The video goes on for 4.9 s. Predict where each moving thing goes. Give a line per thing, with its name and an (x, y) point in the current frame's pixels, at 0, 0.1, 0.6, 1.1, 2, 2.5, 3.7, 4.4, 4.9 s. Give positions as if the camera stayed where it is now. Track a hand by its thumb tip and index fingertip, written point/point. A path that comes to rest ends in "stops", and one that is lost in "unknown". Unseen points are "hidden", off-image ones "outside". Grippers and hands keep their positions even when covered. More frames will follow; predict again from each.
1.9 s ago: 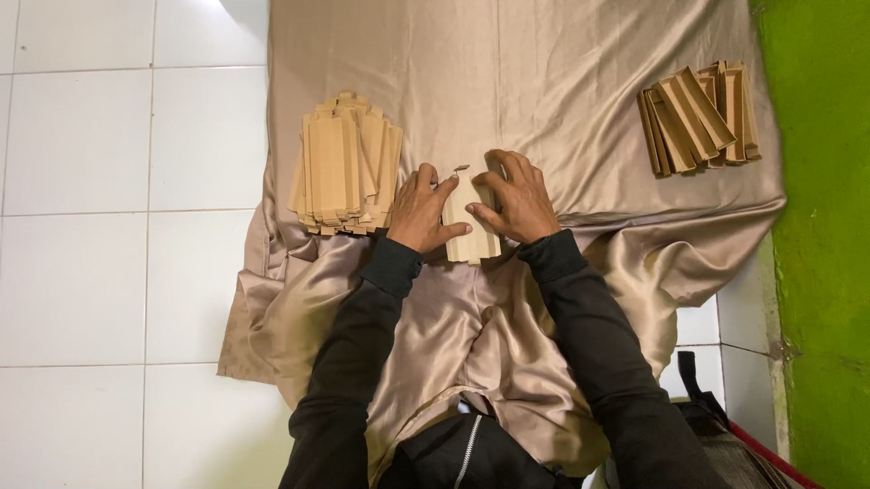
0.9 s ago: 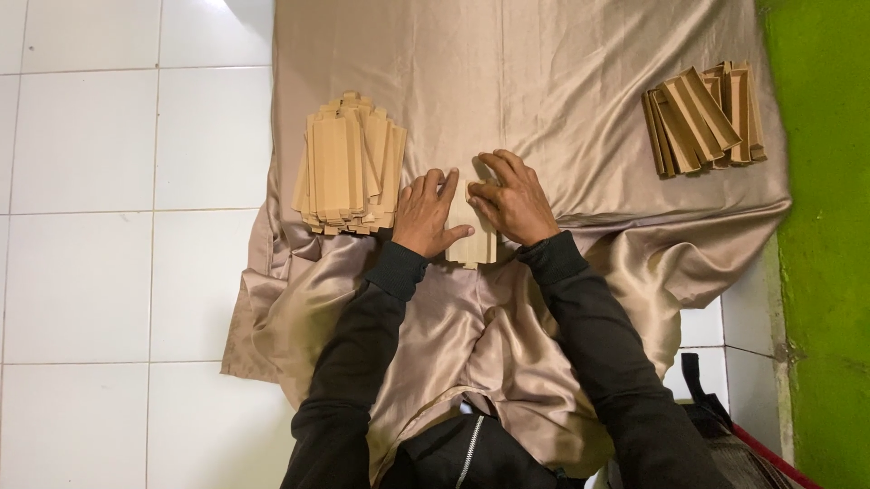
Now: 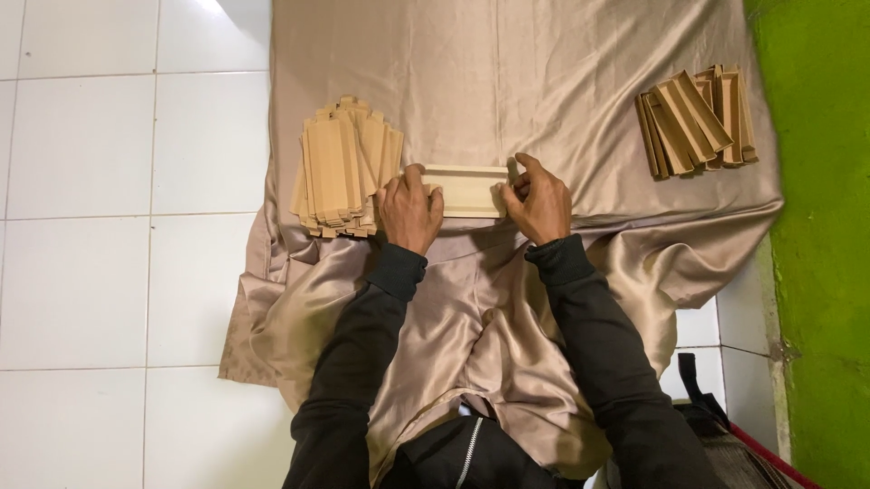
left hand: (437, 188)/(421, 170) (439, 191)/(419, 176) (435, 192)/(420, 167) (425, 191)/(419, 168) (441, 196)/(440, 184) (453, 204)/(452, 191) (455, 205)/(445, 194) (456, 206)/(452, 202) (456, 206)/(458, 186)
right hand: (503, 187)/(519, 155) (504, 192)/(526, 148) (491, 198)/(498, 146) (497, 188)/(508, 151) (504, 187)/(505, 182) (483, 199)/(484, 191) (482, 201)/(488, 193) (484, 211)/(481, 203) (514, 205)/(519, 189)

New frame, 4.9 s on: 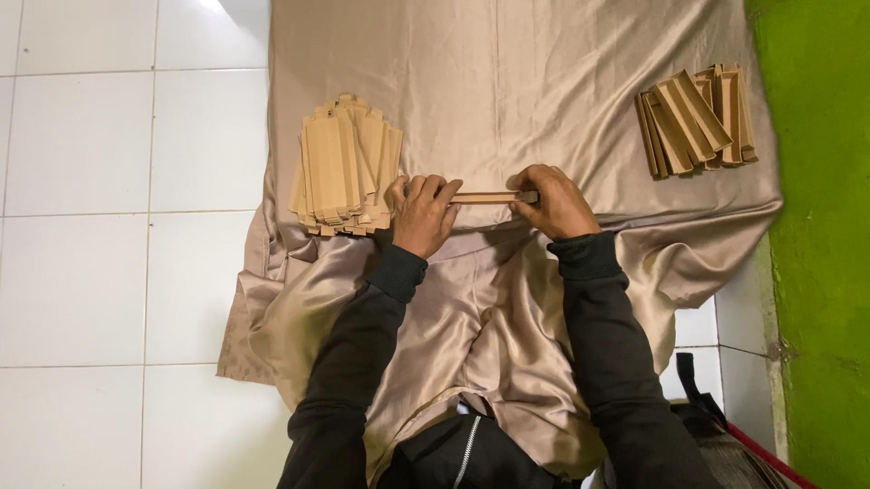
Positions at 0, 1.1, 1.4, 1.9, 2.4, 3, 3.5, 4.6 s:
tan cardboard box blank: (476, 198) (445, 202) (446, 203) (446, 201) (453, 199) (466, 193) (468, 195) (471, 205)
left hand: (456, 205)/(458, 185) (471, 208)/(468, 203) (472, 211)/(469, 202) (457, 202)/(440, 172) (468, 197)/(438, 162) (464, 206)/(460, 186) (465, 205)/(461, 192) (476, 216)/(471, 196)
right hand: (514, 204)/(519, 188) (496, 195)/(495, 170) (492, 200)/(503, 182) (478, 195)/(497, 160) (475, 219)/(465, 187) (499, 189)/(498, 182) (502, 187)/(503, 184) (500, 195)/(504, 178)

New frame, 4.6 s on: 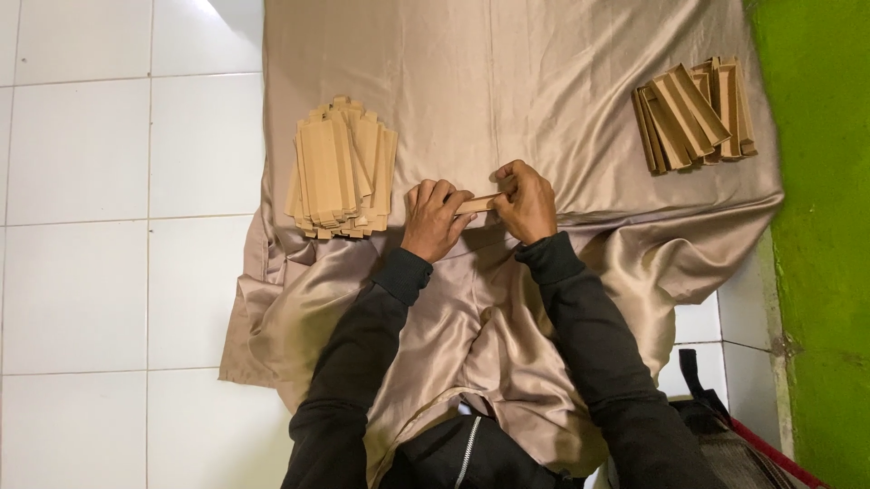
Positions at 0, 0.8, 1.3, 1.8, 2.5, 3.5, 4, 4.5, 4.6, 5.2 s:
tan cardboard box blank: (469, 205) (466, 203) (467, 199) (465, 200) (605, 137) (637, 121) (629, 128) stops
tan cardboard box blank: (325, 166) (325, 166) (325, 166) (325, 166) (325, 166) (323, 164) (325, 163) (325, 161) (319, 156) (327, 145)
left hand: (475, 216)/(469, 196) (460, 212)/(460, 195) (442, 207)/(442, 201) (434, 204)/(436, 191) (379, 174)/(357, 150) (348, 189)/(307, 159) (333, 178)/(312, 167) (322, 174)/(303, 164) (316, 167)/(295, 155) (299, 153)/(291, 150)
right hand: (498, 194)/(502, 177) (479, 212)/(480, 193) (493, 201)/(492, 190) (499, 209)/(495, 193) (645, 159)/(668, 150) (622, 165)/(640, 151) (618, 156)/(635, 139) (614, 155)/(630, 141) (614, 158)/(627, 139) (606, 154)/(620, 138)

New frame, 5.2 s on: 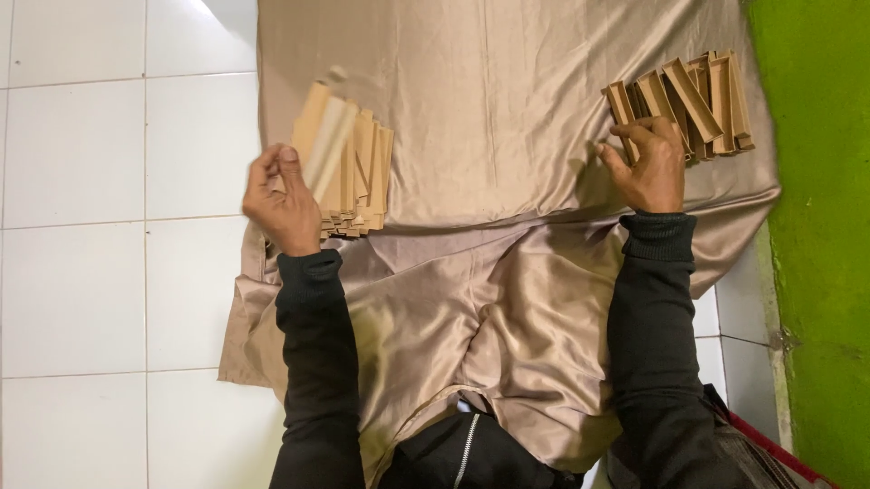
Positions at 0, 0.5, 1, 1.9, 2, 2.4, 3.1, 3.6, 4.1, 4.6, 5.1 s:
tan cardboard box blank: (321, 143) (457, 204) (466, 186) (463, 200) (455, 195) (473, 210) (452, 165) (452, 184) (451, 169) stops
left hand: (293, 151)/(285, 148) (430, 193)/(433, 196) (411, 184)/(415, 175) (426, 186)/(452, 182) (411, 172)/(432, 179) (433, 182)/(452, 198) (411, 161)/(430, 171) (450, 200)/(435, 170) (428, 188)/(433, 176) (437, 195)/(440, 189) (430, 200)/(422, 186)
right hand: (602, 149)/(616, 132) (479, 194)/(485, 184) (515, 165)/(506, 173) (494, 181)/(464, 190) (493, 179)/(467, 188) (519, 168)/(480, 189) (480, 187)/(513, 143) (474, 212)/(469, 193) (481, 184)/(485, 181) (469, 209)/(455, 192) (476, 195)/(476, 183)

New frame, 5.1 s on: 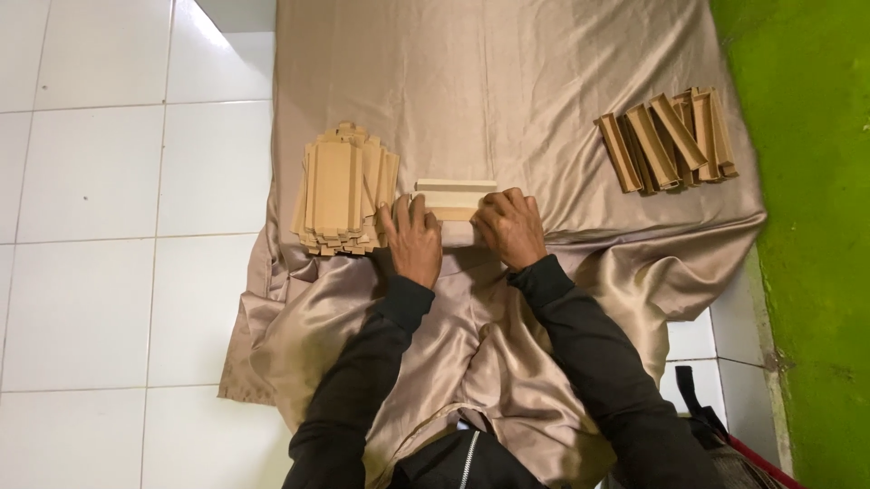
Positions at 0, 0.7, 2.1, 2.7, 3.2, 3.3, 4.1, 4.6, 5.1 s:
left hand: (434, 225)/(426, 211) (451, 248)/(433, 216) (453, 237)/(443, 207) (436, 230)/(419, 204) (438, 221)/(433, 204) (433, 219)/(432, 218) (428, 221)/(420, 207) (442, 220)/(415, 197) (419, 212)/(409, 198)
right hand: (478, 221)/(477, 210) (478, 225)/(477, 214) (464, 233)/(456, 212) (480, 221)/(487, 196) (471, 215)/(469, 206) (471, 219)/(470, 210) (483, 214)/(510, 196) (454, 223)/(493, 190) (490, 209)/(501, 210)

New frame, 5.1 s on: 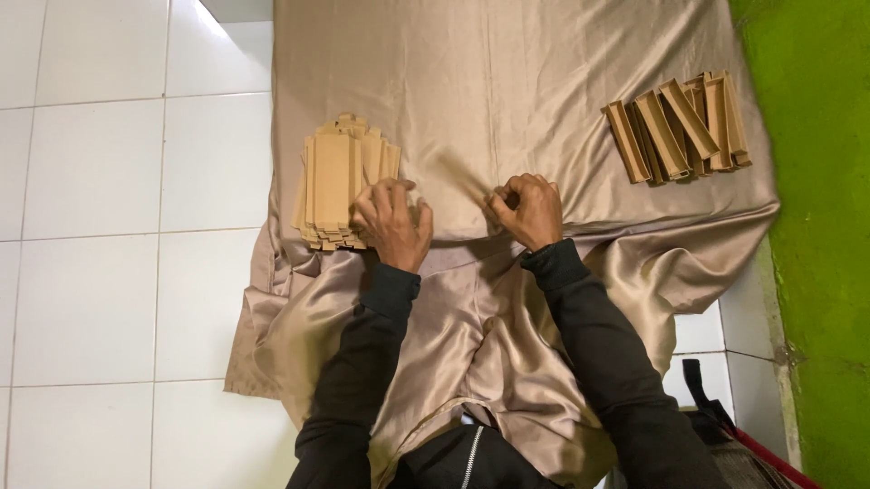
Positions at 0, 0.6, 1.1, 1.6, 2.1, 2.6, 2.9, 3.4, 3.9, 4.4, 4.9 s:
tan cardboard box blank: (469, 182) (470, 193) (454, 210) (451, 211) (457, 205) (459, 204) (466, 200) (461, 195) stops
left hand: (421, 203)/(411, 189) (434, 220)/(453, 211) (439, 217)/(440, 213) (438, 219)/(434, 216) (437, 209)/(428, 207) (437, 208)/(432, 205) (450, 223)/(444, 212) (449, 220)/(447, 192) (453, 220)/(453, 188) (449, 217)/(457, 201) (459, 216)/(450, 174)
right hand: (493, 200)/(504, 200) (483, 210)/(481, 192) (468, 210)/(469, 198) (464, 222)/(464, 211) (477, 207)/(491, 204) (484, 205)/(478, 197) (479, 223)/(467, 210) (466, 232)/(460, 205) (464, 233)/(466, 205) (466, 231)/(471, 200) (456, 231)/(476, 168)

